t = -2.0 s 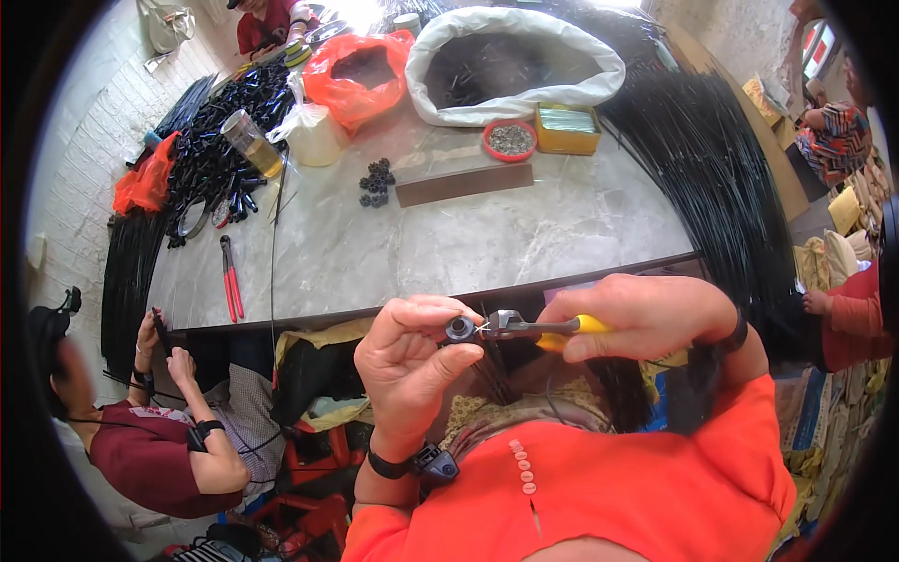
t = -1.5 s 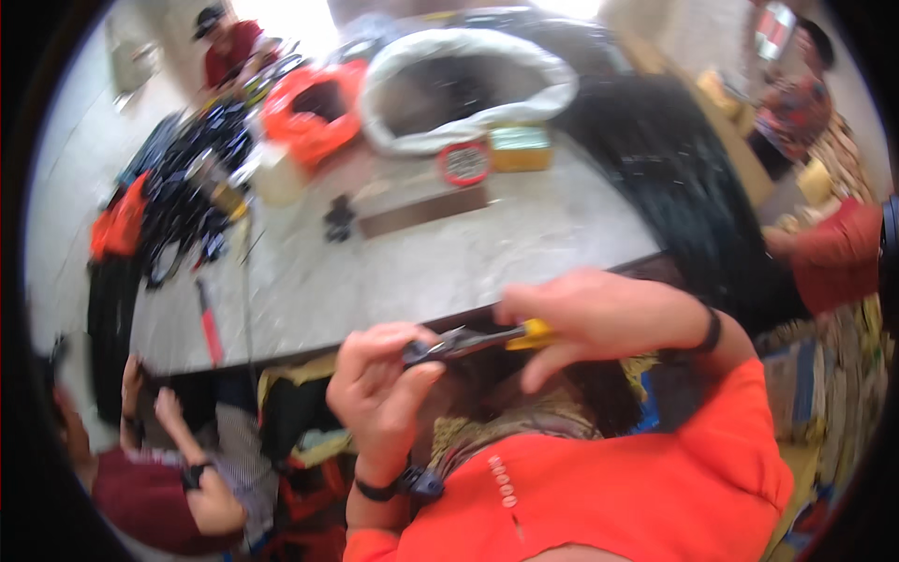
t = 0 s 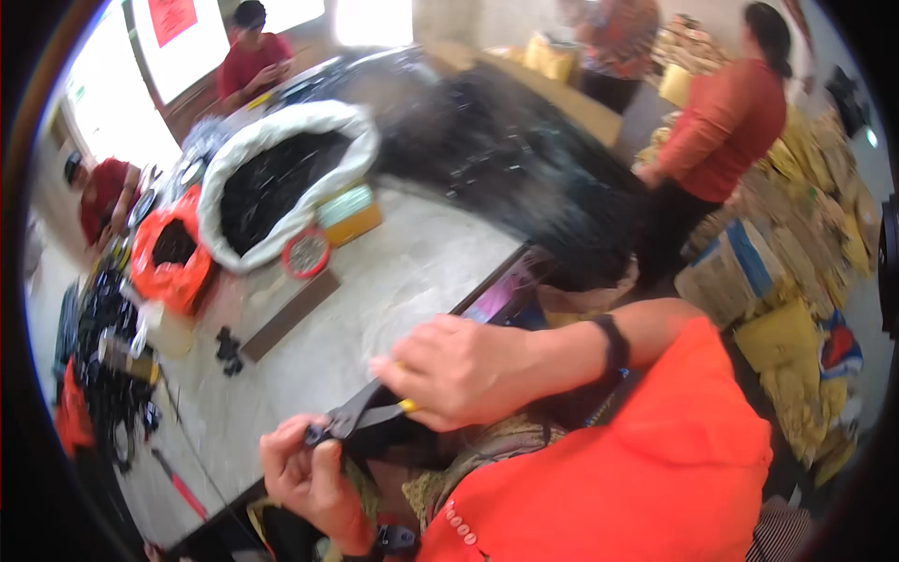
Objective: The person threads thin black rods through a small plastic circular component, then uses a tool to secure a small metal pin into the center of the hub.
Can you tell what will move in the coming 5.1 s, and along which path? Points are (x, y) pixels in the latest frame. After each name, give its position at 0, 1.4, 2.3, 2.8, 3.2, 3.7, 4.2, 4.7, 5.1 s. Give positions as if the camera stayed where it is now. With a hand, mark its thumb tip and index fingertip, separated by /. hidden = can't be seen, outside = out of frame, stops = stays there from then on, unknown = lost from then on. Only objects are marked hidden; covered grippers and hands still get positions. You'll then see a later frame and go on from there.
yellow-handled pliers: (372, 405) (400, 394) (425, 419) (415, 431) (417, 434) (415, 423) (412, 409) (402, 401) (398, 402)
black rod assembly with round plastic hub: (320, 436) (357, 440) (361, 444) (359, 449) (360, 449) (356, 447) (358, 439) (348, 442) (352, 447)
left hand: (328, 436)/(302, 429) (352, 430)/(317, 418) (348, 430)/(327, 411) (343, 436)/(322, 414) (345, 439)/(322, 416) (342, 436)/(317, 415) (344, 429)/(318, 406) (337, 430)/(306, 410) (344, 436)/(310, 418)
right hand: (419, 401)/(398, 366) (442, 388)/(402, 349) (452, 445)/(444, 442) (442, 437)/(425, 447) (443, 439)/(442, 463) (437, 450)/(440, 447) (440, 433)/(432, 413) (431, 425)/(406, 397) (426, 424)/(408, 406)

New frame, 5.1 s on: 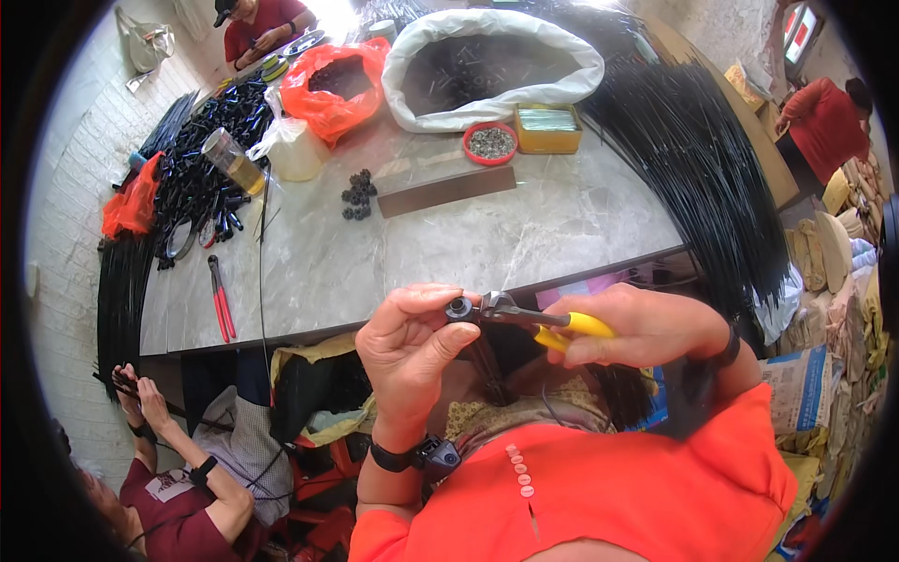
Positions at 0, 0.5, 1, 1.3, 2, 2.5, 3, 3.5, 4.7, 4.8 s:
yellow-handled pliers: (544, 322) (557, 324) (545, 316) (530, 259) (505, 293) (514, 307) (512, 304) (524, 206) (544, 211) (544, 211)
black rod assembly with round plastic hub: (478, 346) (484, 352) (481, 346) (454, 315) (462, 337) (469, 349) (469, 346) (448, 303) (461, 325) (460, 332)
left hand: (473, 331)/(450, 297) (480, 339)/(459, 303) (476, 332)/(455, 300) (450, 312)/(430, 285) (452, 322)/(429, 292) (461, 334)/(437, 303) (461, 330)/(436, 298) (445, 302)/(425, 275) (417, 298)/(395, 276) (412, 303)/(391, 282)
right hand: (566, 356)/(545, 330) (582, 357)/(562, 336) (570, 351)/(566, 339) (543, 308)/(544, 283) (547, 304)/(523, 261) (548, 312)/(527, 267) (540, 308)/(530, 269) (531, 241)/(548, 219) (478, 148)/(478, 144) (474, 147)/(476, 145)

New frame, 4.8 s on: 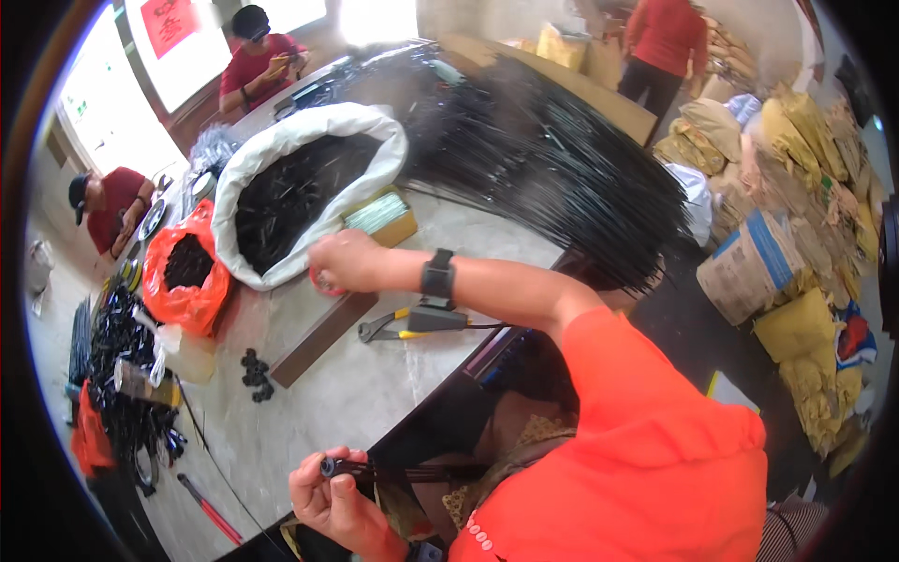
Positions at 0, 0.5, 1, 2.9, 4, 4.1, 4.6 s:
yellow-handled pliers: (402, 325) (402, 325) (402, 325) (402, 325) (402, 325) (402, 325) (412, 363)
black rod assembly with round plastic hub: (398, 473) (384, 471) (401, 481) hidden (390, 491) (385, 492) (377, 491)
small metal pin: hidden (354, 357) (360, 379) (370, 464) hidden hidden hidden
left hand: (344, 472)/(318, 462) (376, 473)/(348, 455) (382, 478)/(354, 457) unknown
right hand: (330, 274)/(331, 270) (358, 345)/(351, 353) (369, 368)/(353, 375) (380, 467)/(375, 461) (383, 475)/(348, 446) (385, 434)/(357, 401) (424, 371)/(430, 359)

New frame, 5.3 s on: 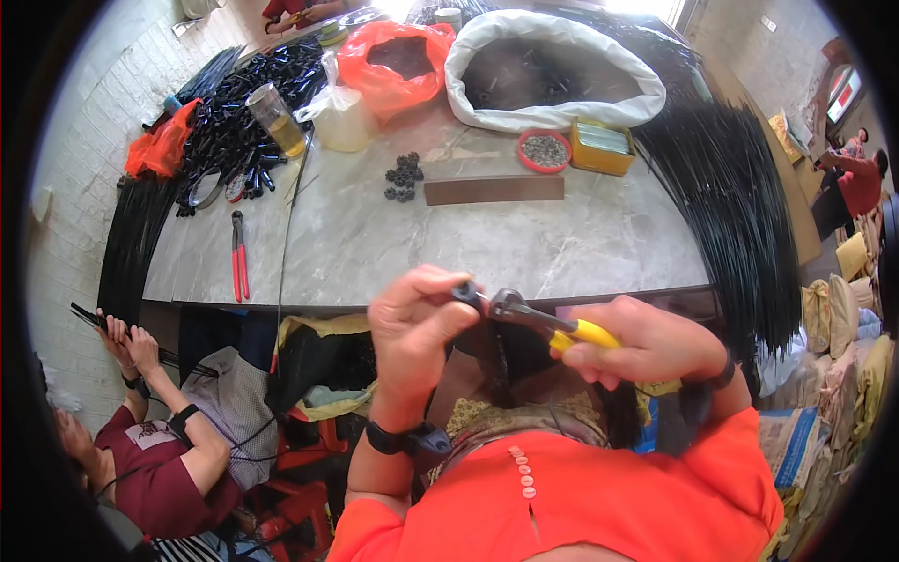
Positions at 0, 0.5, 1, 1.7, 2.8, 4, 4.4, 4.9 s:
yellow-handled pliers: (551, 325) (560, 329) (582, 321) (580, 311) (613, 284) (635, 211) (632, 209) (593, 316)
black rod assembly with round plastic hub: (483, 334) (491, 339) (497, 341) (489, 341) (516, 337) (487, 314) (494, 317) (495, 330)
left hand: (474, 309)/(463, 281) (484, 316)/(474, 283) (495, 318)/(485, 288) (483, 310)/(474, 279) (489, 286)/(463, 234) (510, 359)/(526, 325) (518, 348)/(522, 312) (443, 284)/(485, 264)
right hand: (567, 354)/(576, 357) (570, 357)/(564, 356) (589, 358)/(583, 346) (591, 340)/(584, 328) (570, 300)/(584, 300) (619, 224)/(637, 213) (619, 221)/(638, 206) (567, 317)/(551, 312)

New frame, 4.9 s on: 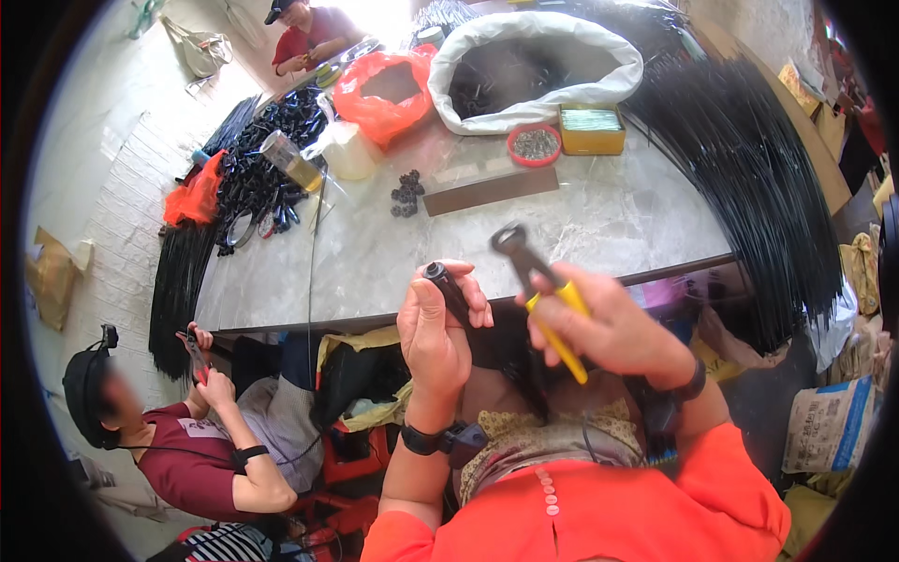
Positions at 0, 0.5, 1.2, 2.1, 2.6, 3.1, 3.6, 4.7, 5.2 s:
yellow-handled pliers: (542, 292) (502, 321) (506, 324) (507, 323) (576, 240) (635, 209) stops
black rod assembly with round plastic hub: (475, 320) (468, 330) (469, 330) (475, 323) (470, 335) (439, 351) (432, 353) (511, 329) (537, 320)
left hand: (415, 280)/(463, 259) (415, 296)/(457, 285) (418, 301)/(464, 287) (434, 295)/(467, 284) (486, 314)/(461, 289) (478, 355)/(479, 353) (400, 351)/(393, 329) (464, 402)/(468, 358) (469, 346)/(480, 322)
right hand: (542, 300)/(533, 298) (510, 355)/(507, 332) (514, 361)/(512, 336) (521, 365)/(523, 342) (578, 268)/(590, 264) (607, 243)/(619, 221) (574, 331)/(565, 334) (674, 234)/(641, 243) (533, 124)/(540, 142)

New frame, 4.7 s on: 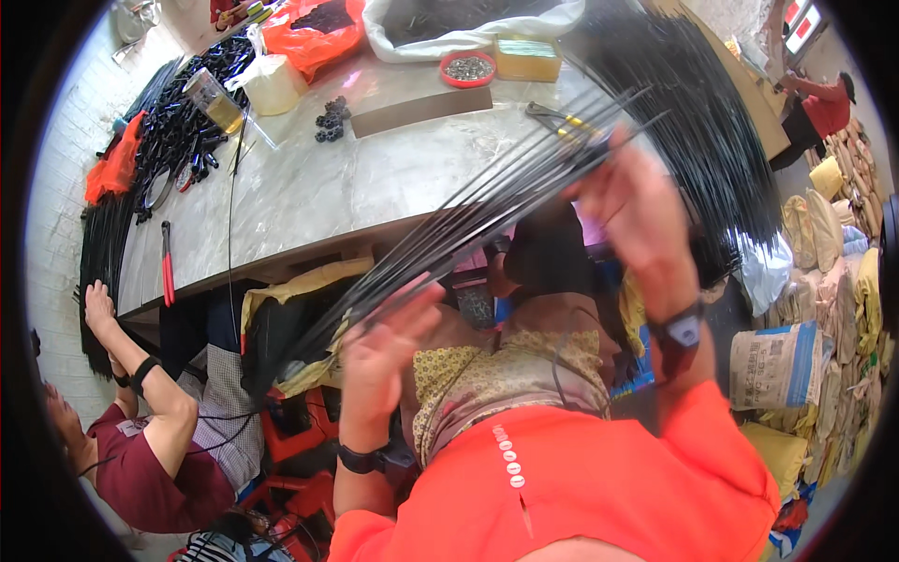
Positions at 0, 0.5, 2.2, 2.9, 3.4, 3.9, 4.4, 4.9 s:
black rod assembly with round plastic hub: (457, 232) (484, 223) (464, 258) (579, 180) (640, 295) hidden hidden hidden
left hand: (410, 328)/(407, 280) (406, 267)/(415, 242) (328, 301)/(392, 267) (512, 286)/(525, 262) (551, 280)/(565, 260) (371, 345)/(369, 341) (396, 404)/(397, 407) (419, 457)/(414, 455)
right hand: (625, 128)/(589, 140) (485, 11)/(485, 40) (450, 25)/(469, 54) unknown

